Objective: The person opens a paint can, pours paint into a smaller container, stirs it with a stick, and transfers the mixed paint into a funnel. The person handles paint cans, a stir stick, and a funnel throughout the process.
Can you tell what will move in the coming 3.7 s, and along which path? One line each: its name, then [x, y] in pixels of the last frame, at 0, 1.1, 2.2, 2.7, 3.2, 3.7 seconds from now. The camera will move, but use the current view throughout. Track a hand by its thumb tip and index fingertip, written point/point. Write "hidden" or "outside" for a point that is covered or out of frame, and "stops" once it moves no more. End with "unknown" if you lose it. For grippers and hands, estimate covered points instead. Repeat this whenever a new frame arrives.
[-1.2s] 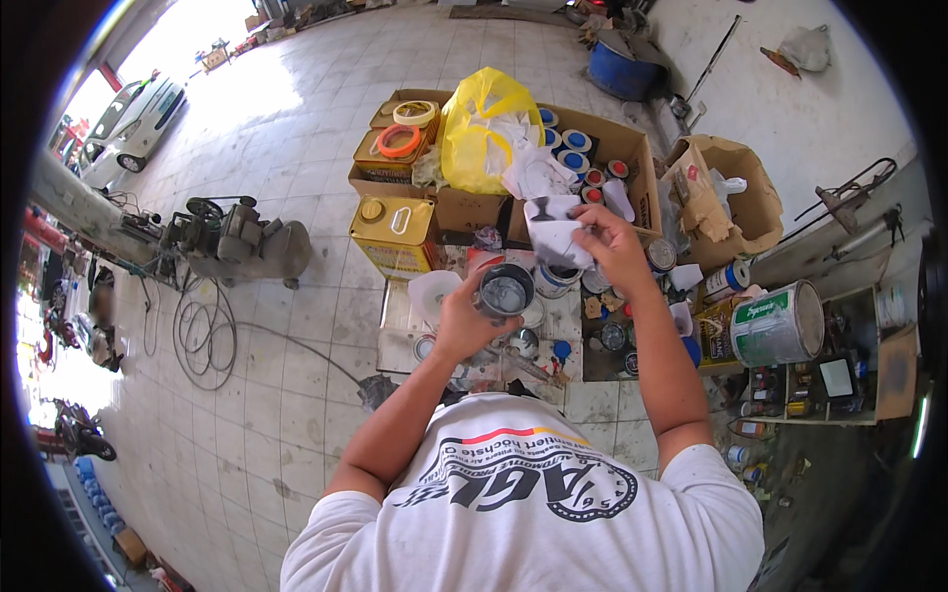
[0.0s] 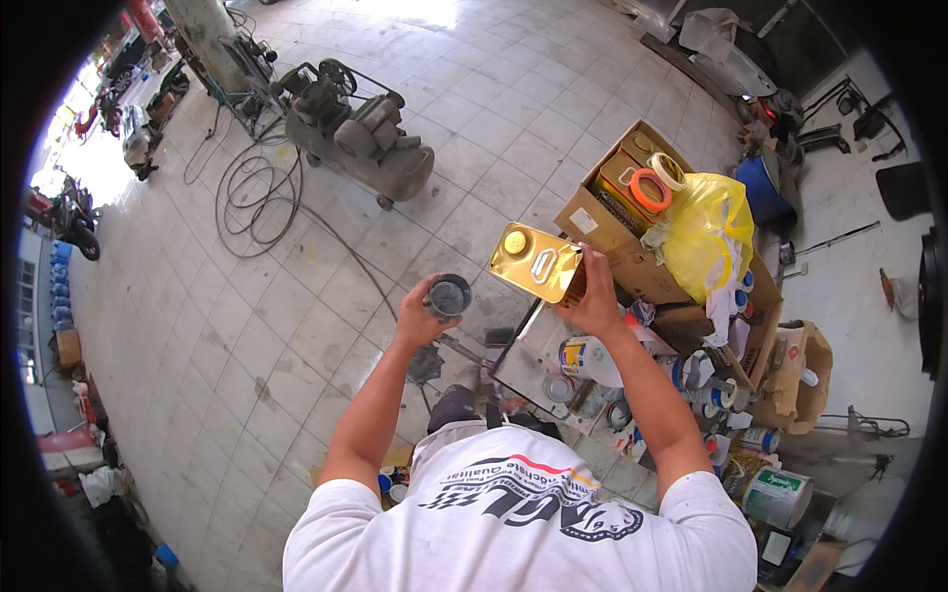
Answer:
dark paint cup: [447, 296] [469, 308] [522, 376] [553, 416] [587, 421] [584, 428]
gold rectangular metal can: [538, 263] [550, 292] [657, 325] stops
round gray cup lid: [618, 414] [618, 414] [618, 414] [623, 418] [619, 427] [599, 425]
left hand: [459, 317]/[442, 274] [474, 331]/[464, 288] [532, 402]/[524, 358] [564, 437]/[558, 397] [593, 441]/[593, 392] [601, 444]/[589, 403]
right hand: [560, 298]/[584, 242] [565, 320]/[576, 261] [627, 381]/[632, 352] [613, 433]/[618, 406] [604, 450]/[623, 423] [618, 427]/[630, 400]

